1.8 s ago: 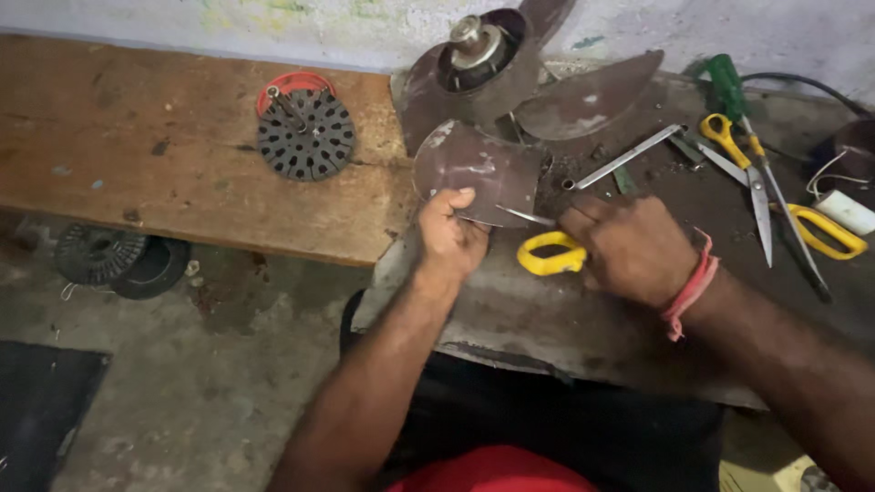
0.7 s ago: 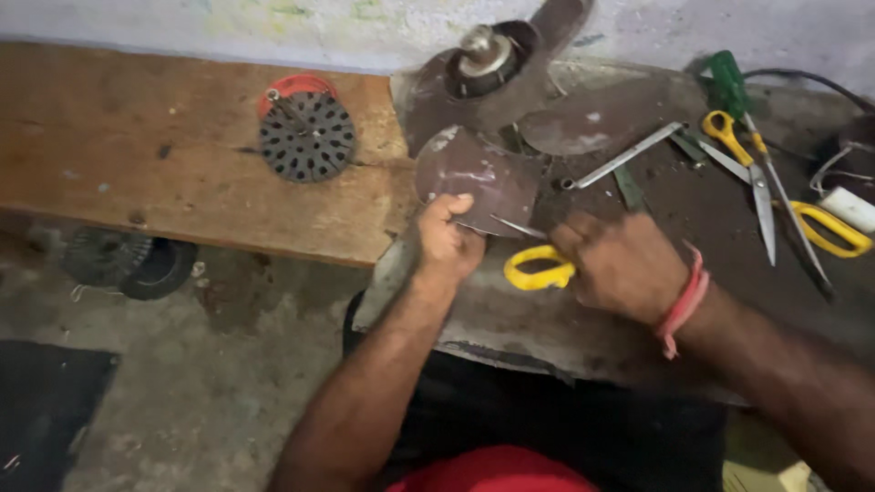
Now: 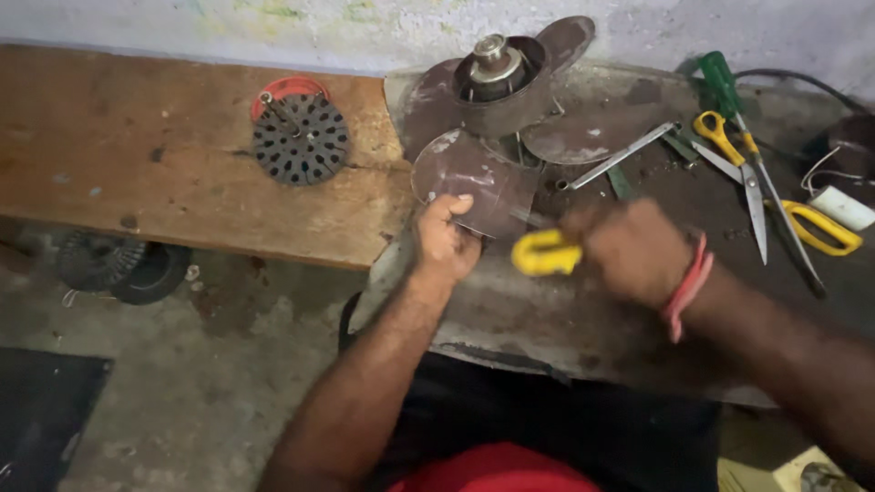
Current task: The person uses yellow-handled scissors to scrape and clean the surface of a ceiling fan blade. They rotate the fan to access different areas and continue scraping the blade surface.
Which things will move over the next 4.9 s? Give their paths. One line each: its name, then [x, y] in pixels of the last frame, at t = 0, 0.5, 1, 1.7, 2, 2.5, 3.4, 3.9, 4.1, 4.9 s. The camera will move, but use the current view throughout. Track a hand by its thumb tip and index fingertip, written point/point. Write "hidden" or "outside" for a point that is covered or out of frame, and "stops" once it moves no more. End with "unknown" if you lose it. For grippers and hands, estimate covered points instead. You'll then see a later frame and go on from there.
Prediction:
yellow-handled scissors: [581, 242] [563, 243] [617, 219] [625, 270] [587, 298] [467, 293] [402, 221] [455, 234] [466, 250] [462, 186]
brown four-blade fan: [500, 98] [477, 93] [514, 105] [534, 102] [534, 102] [534, 102] [564, 97] [555, 97] [555, 97] [569, 94]
left hand: [461, 199]/[472, 175] [451, 199]/[464, 178] [490, 196]/[493, 174] [440, 180]/[428, 158] [525, 253]/[563, 202] [494, 255]/[498, 231] [493, 186]/[484, 178] [540, 241]/[535, 208] [489, 194]/[492, 190] [503, 181]/[478, 149]
right hand: [582, 254]/[562, 228] [558, 260]/[550, 231] [618, 236]/[602, 200] [636, 207]/[610, 194] [601, 226]/[562, 216] [557, 292]/[530, 253] [604, 228]/[596, 197] [557, 212]/[546, 207] [566, 218]/[563, 227] [545, 241]/[565, 174]

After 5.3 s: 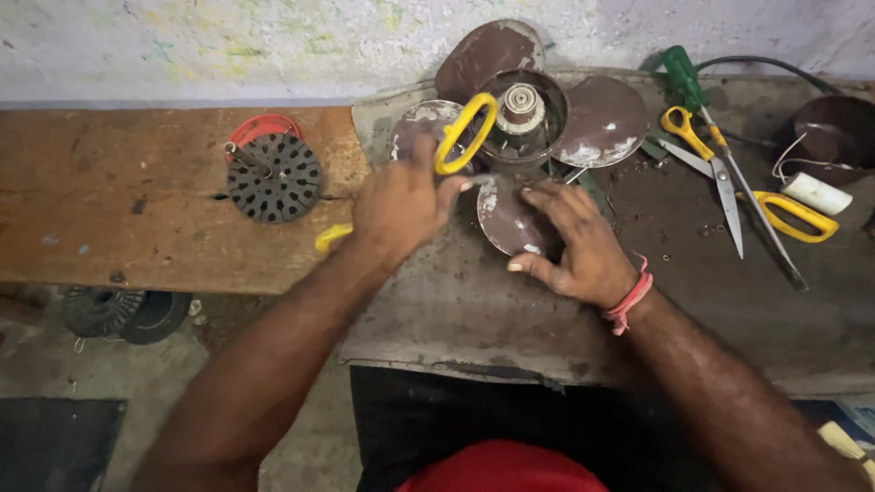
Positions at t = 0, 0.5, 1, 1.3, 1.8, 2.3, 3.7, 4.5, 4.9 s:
yellow-handled scissors: [424, 191] [430, 188] [439, 213] [437, 201] [447, 217] [426, 188] [435, 232] [435, 229] [431, 237]
left hand: [458, 186]/[423, 145] [471, 186]/[433, 145] [477, 215]/[443, 176] [485, 210]/[449, 183] [490, 225]/[462, 204] [468, 201]/[444, 170] [468, 223]/[446, 217] [464, 233]/[447, 212] [464, 242]/[452, 220]

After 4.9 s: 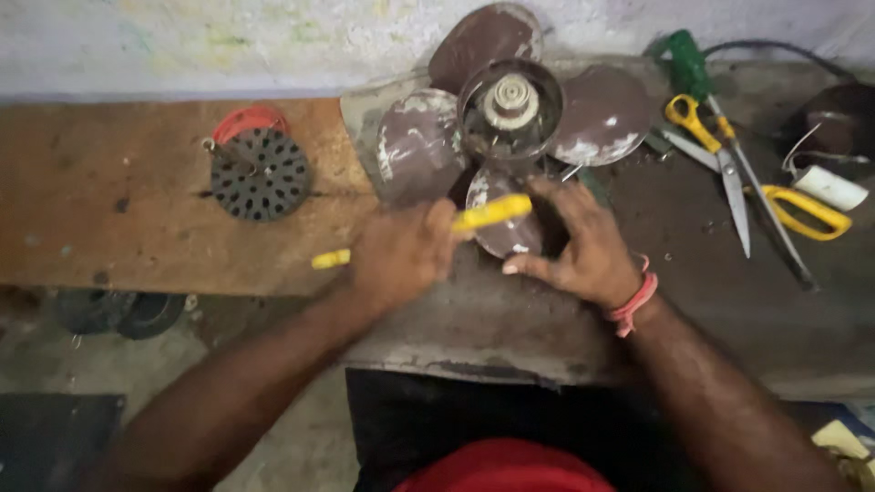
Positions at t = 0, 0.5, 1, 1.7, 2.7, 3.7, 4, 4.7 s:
yellow-handled scissors: [427, 232] [440, 250] [418, 222] [415, 190] [412, 195] [406, 215] [403, 192] [422, 221]
left hand: [461, 238]/[448, 215] [456, 240]/[447, 239] [452, 227]/[437, 202] [450, 183]/[412, 138] [445, 190]/[413, 145] [438, 208]/[408, 168] [437, 178]/[399, 134] [452, 211]/[419, 167]

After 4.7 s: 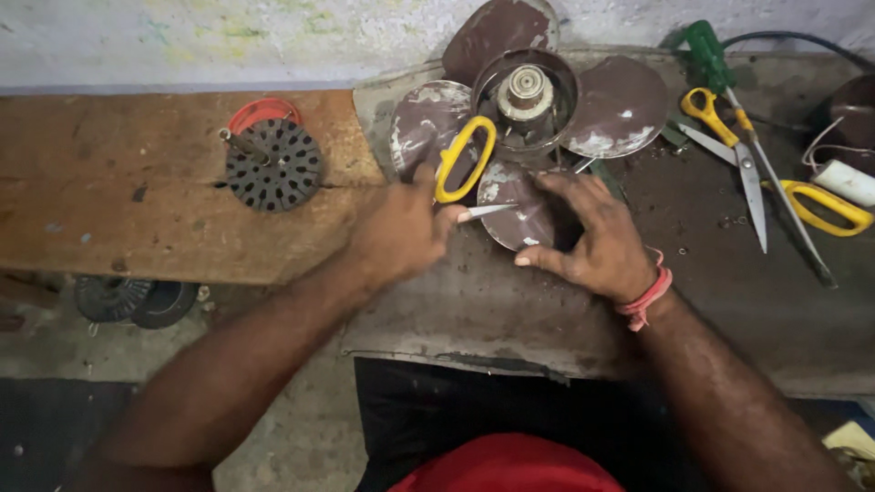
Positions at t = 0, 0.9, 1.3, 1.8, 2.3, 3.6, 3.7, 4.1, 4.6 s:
yellow-handled scissors: [424, 219] [433, 217] [448, 203] [459, 186] [441, 190] [404, 203] [406, 214] [406, 193] [420, 199]
left hand: [454, 208]/[421, 164] [470, 203]/[430, 157] [489, 200]/[453, 175] [494, 174]/[472, 153] [483, 181]/[453, 155] [443, 202]/[407, 156] [446, 212]/[411, 167] [443, 183]/[407, 141] [447, 198]/[433, 178]
right hand: [517, 265]/[540, 180] [517, 264]/[538, 179] [514, 264]/[554, 146] [515, 262]/[560, 146] [515, 264]/[553, 145] [516, 263]/[550, 153] stops

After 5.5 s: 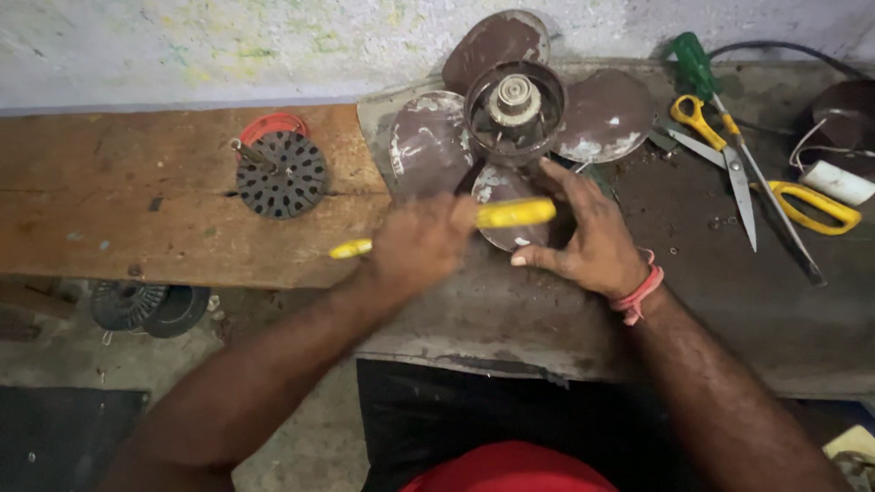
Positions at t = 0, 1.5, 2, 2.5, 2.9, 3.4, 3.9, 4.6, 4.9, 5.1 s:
yellow-handled scissors: [444, 230] [557, 308] [627, 310] [614, 239] [599, 213] [587, 217] [609, 208] [593, 206] [581, 214] [593, 204]
left hand: [457, 218]/[457, 210] [492, 228]/[487, 205] [433, 195]/[442, 211] [505, 171]/[512, 187] [499, 176]/[512, 179] [503, 179]/[510, 181] [503, 178]/[510, 183] [500, 181]/[508, 184] [498, 188]/[508, 174] [506, 181]/[511, 183]
right hand: [516, 263]/[544, 162] [551, 265]/[535, 255] [605, 289]/[597, 260] [579, 235]/[569, 188] [583, 220]/[578, 196] [580, 219]/[579, 200] [586, 223]/[583, 199] [583, 208]/[582, 190] [570, 212]/[568, 190] [583, 205]/[580, 187]

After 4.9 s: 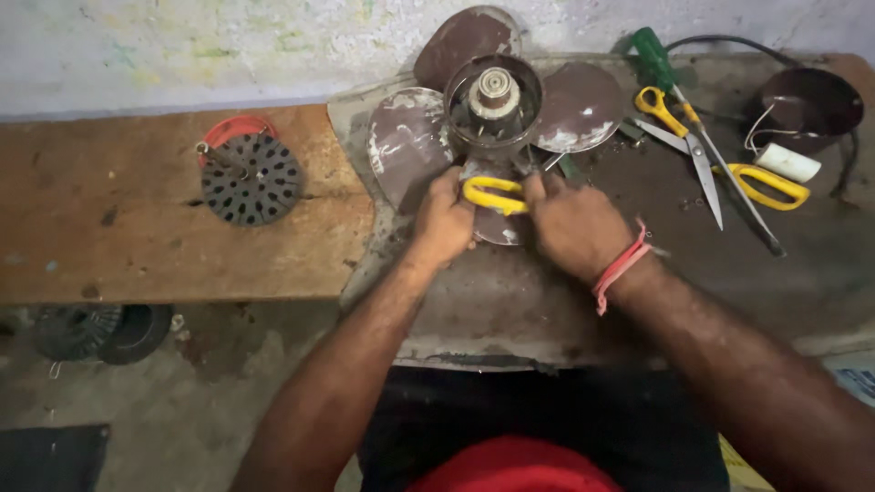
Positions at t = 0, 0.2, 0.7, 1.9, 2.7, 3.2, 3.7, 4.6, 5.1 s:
yellow-handled scissors: [555, 212] [565, 202] [576, 201] [641, 191] [682, 227] [573, 216] [565, 204] [577, 209] [588, 245]
left hand: [473, 190]/[482, 176] [481, 183]/[485, 185] [480, 182]/[479, 182] [451, 194]/[440, 163] [411, 207]/[402, 207] [477, 160]/[485, 172] [476, 172]/[483, 179] stops
right hand: [544, 211]/[541, 190] [556, 204]/[552, 186] [557, 210]/[552, 188] [604, 174]/[600, 161] [634, 231]/[622, 204] [554, 230]/[518, 206] [550, 232]/[525, 210] [556, 229]/[540, 210] [559, 244]/[534, 222]

